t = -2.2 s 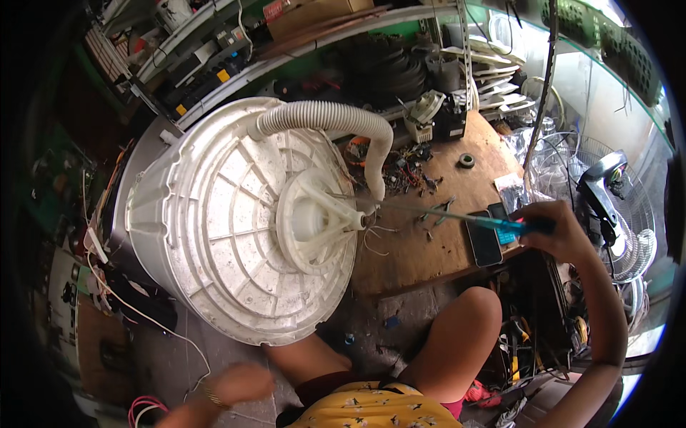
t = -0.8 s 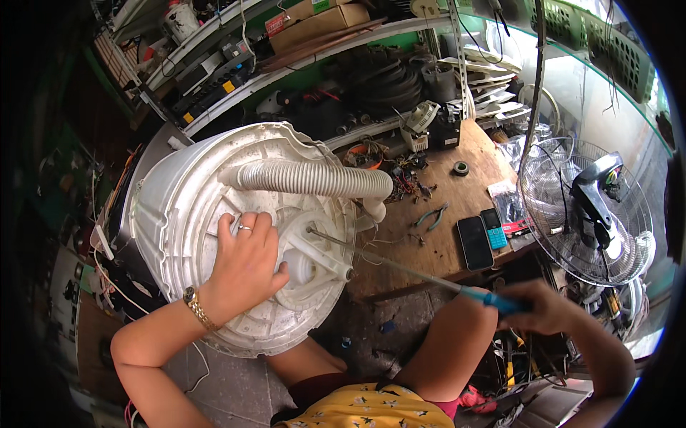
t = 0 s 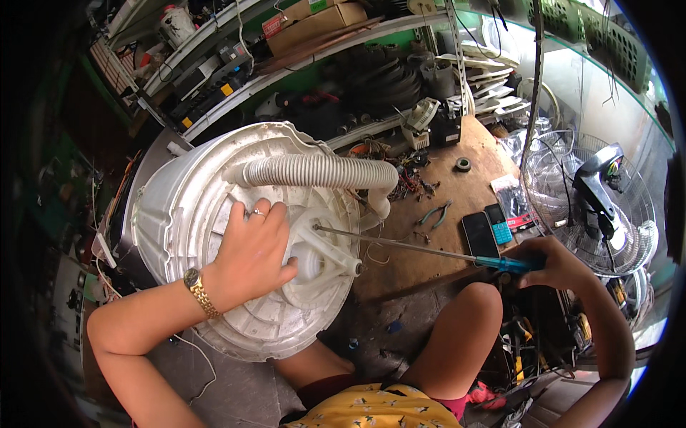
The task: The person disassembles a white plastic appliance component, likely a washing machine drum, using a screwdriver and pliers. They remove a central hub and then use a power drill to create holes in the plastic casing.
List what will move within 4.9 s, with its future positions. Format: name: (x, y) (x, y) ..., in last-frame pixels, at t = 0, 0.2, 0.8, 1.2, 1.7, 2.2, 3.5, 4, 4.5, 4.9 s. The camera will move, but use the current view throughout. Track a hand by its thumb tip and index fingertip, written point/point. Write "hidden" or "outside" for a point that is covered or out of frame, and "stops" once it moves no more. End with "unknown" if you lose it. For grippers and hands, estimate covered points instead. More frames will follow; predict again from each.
long blue-handled screwdriver: (456, 256) (453, 252) (466, 213) (513, 202) (450, 200) (466, 219) (432, 215) (441, 224) (455, 236) (541, 201)
left hand: (291, 264)/(277, 235) (288, 262)/(271, 232) (484, 214)/(471, 190) (518, 215)/(504, 211) (516, 206)/(502, 202) (500, 245)/(501, 235) (332, 211)/(334, 201) (336, 223)/(341, 194) (341, 219)/(357, 201) (343, 229)/(351, 223)
right hand: (514, 280)/(512, 260) (513, 276)/(511, 262) (519, 225)/(523, 211) (536, 202)/(551, 177) (545, 187)/(540, 185) (529, 234)/(530, 216) (478, 217)/(481, 210) (489, 231)/(492, 222) (508, 251)/(512, 247) (541, 219)/(534, 228)

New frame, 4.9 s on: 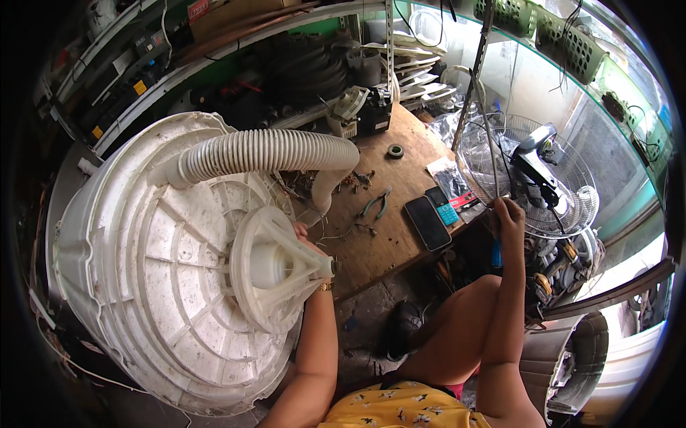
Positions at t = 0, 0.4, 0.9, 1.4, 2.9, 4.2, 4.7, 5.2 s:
long blue-handled screwdriver: (495, 182) (472, 176) (468, 166) (467, 169) (435, 313) (422, 287) (419, 287) (418, 292)
left hand: (291, 238)/(296, 228) (385, 235)/(370, 226) (355, 218)/(349, 215) (362, 213)/(355, 203) (268, 301)/(288, 295) (244, 310)/(279, 289) stops
right hand: (497, 199)/(490, 208) (480, 199)/(474, 209) (479, 200)/(473, 208) (480, 204)/(474, 211) (495, 336)/(489, 309) (480, 300)/(468, 279) (475, 300)/(464, 278) (477, 304)/(465, 283)

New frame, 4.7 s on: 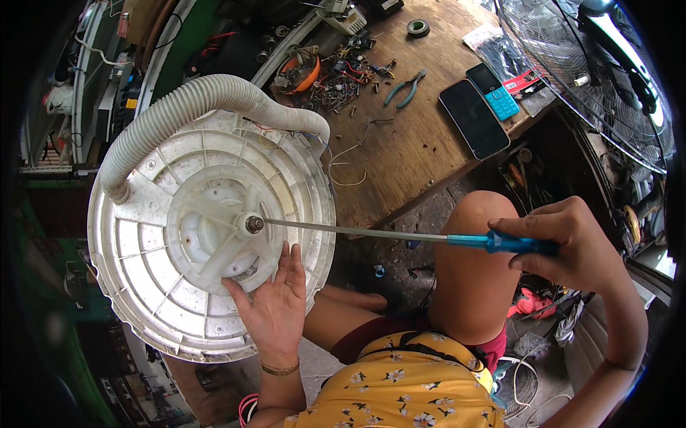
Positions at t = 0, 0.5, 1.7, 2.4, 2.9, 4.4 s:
long blue-handled screwdriver: (423, 236) (423, 244) (435, 153) (423, 150) (437, 174) (449, 159)
left hand: (219, 278)/(269, 242) (221, 276)/(271, 240) (387, 192)/(393, 174) (354, 177)/(366, 168) (363, 185)/(372, 173) (322, 182)/(350, 196)
right hand: (515, 268)/(501, 228) (517, 275)/(503, 237) (526, 163)/(532, 139) (539, 139)/(534, 105) (546, 176)/(539, 152) (584, 117)/(585, 122)

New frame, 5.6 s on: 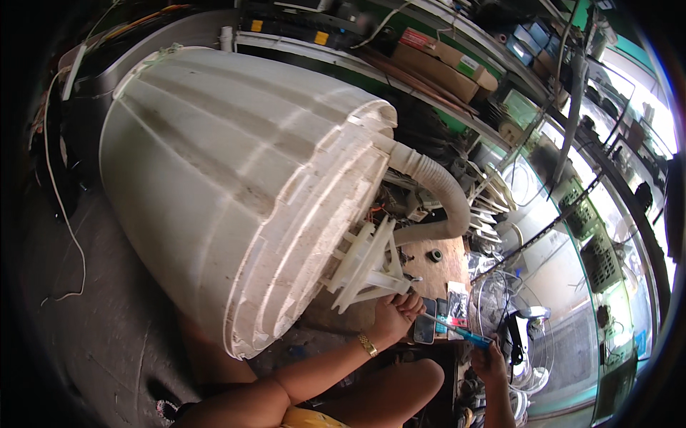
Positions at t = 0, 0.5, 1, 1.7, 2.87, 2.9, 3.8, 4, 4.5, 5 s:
long blue-handled screwdriver: (442, 323) (434, 322) (435, 327) (433, 321) (429, 329) (428, 327) (436, 321) (436, 319) (454, 325) (379, 261)
left hand: (399, 293)/(395, 307) (391, 284)/(385, 303) (382, 279)/(378, 298) (375, 278)/(380, 281) (338, 284)/(356, 275) (335, 282)/(355, 273) (332, 266)/(351, 261) (333, 266)/(349, 260) (331, 268)/(344, 258) (328, 266)/(342, 262)
right hand: (495, 341)/(486, 347) (488, 340)/(481, 342) (479, 346)/(472, 344) (485, 338)/(481, 334) (466, 354)/(470, 336) (465, 350)/(469, 333) (438, 326)/(444, 318) (439, 327)/(442, 321) (431, 317)/(431, 316) (341, 271)/(341, 269)

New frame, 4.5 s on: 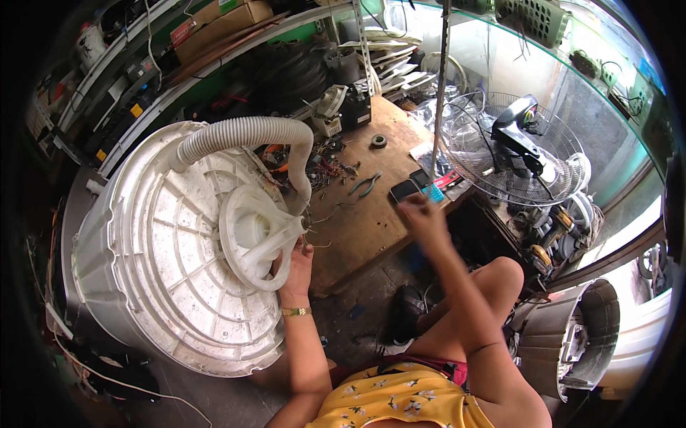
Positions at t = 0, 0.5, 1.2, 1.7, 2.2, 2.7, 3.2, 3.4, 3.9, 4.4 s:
white plastic washer tub with drain hose: (180, 251) (180, 251) (180, 251) (180, 251) (180, 251) (173, 280) (169, 273) (172, 268) (195, 272) (191, 267)
long blue-handled screwdriver: (430, 193) (302, 209) (363, 153) (375, 172) (379, 3) (71, 329) (228, 238) (360, 197) (422, 209) (455, 213)
left hand: (275, 249)/(280, 232) (276, 249)/(286, 233) (288, 256)/(303, 238) (398, 281)/(400, 250) (144, 304)/(124, 283) (154, 279)/(150, 273) (165, 290)/(163, 287) (160, 278)/(155, 276) (129, 285)/(124, 272) (331, 357)/(333, 345)
right hand: (399, 206)/(400, 204) (282, 245)/(282, 243) (351, 167)/(351, 163) (387, 284)/(387, 220) unknown

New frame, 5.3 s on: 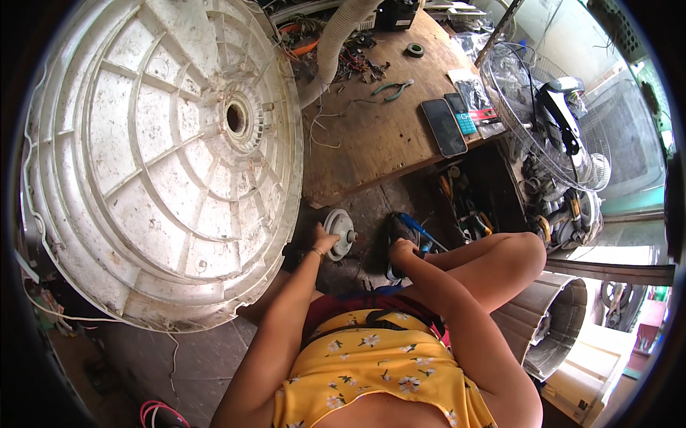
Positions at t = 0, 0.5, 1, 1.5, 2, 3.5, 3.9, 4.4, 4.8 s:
white plastic washer tub with drain hose: (163, 160) (163, 160) (163, 160) (163, 160) (163, 160) (163, 160) (149, 152) (149, 154) (144, 155)
white pulley hub with metal shaft: (339, 234) (372, 234) (391, 237) (405, 224) (427, 234) hidden hidden hidden hidden
left hand: (338, 233)/(318, 222) (348, 233)/(353, 231) (357, 247)/(357, 223) (377, 247)/(352, 204) (373, 247)/(365, 209) (258, 414)/(240, 394) (34, 245)/(32, 241) (53, 224)/(52, 229) (33, 238)/(45, 216)
right hand: (393, 255)/(396, 250) (398, 244)/(398, 242) (419, 205)/(418, 202) (413, 250)/(426, 227) (465, 253)/(480, 205) (553, 188)/(542, 188) (270, 215)/(263, 136) (113, 267)/(103, 211) (177, 311)/(167, 278)

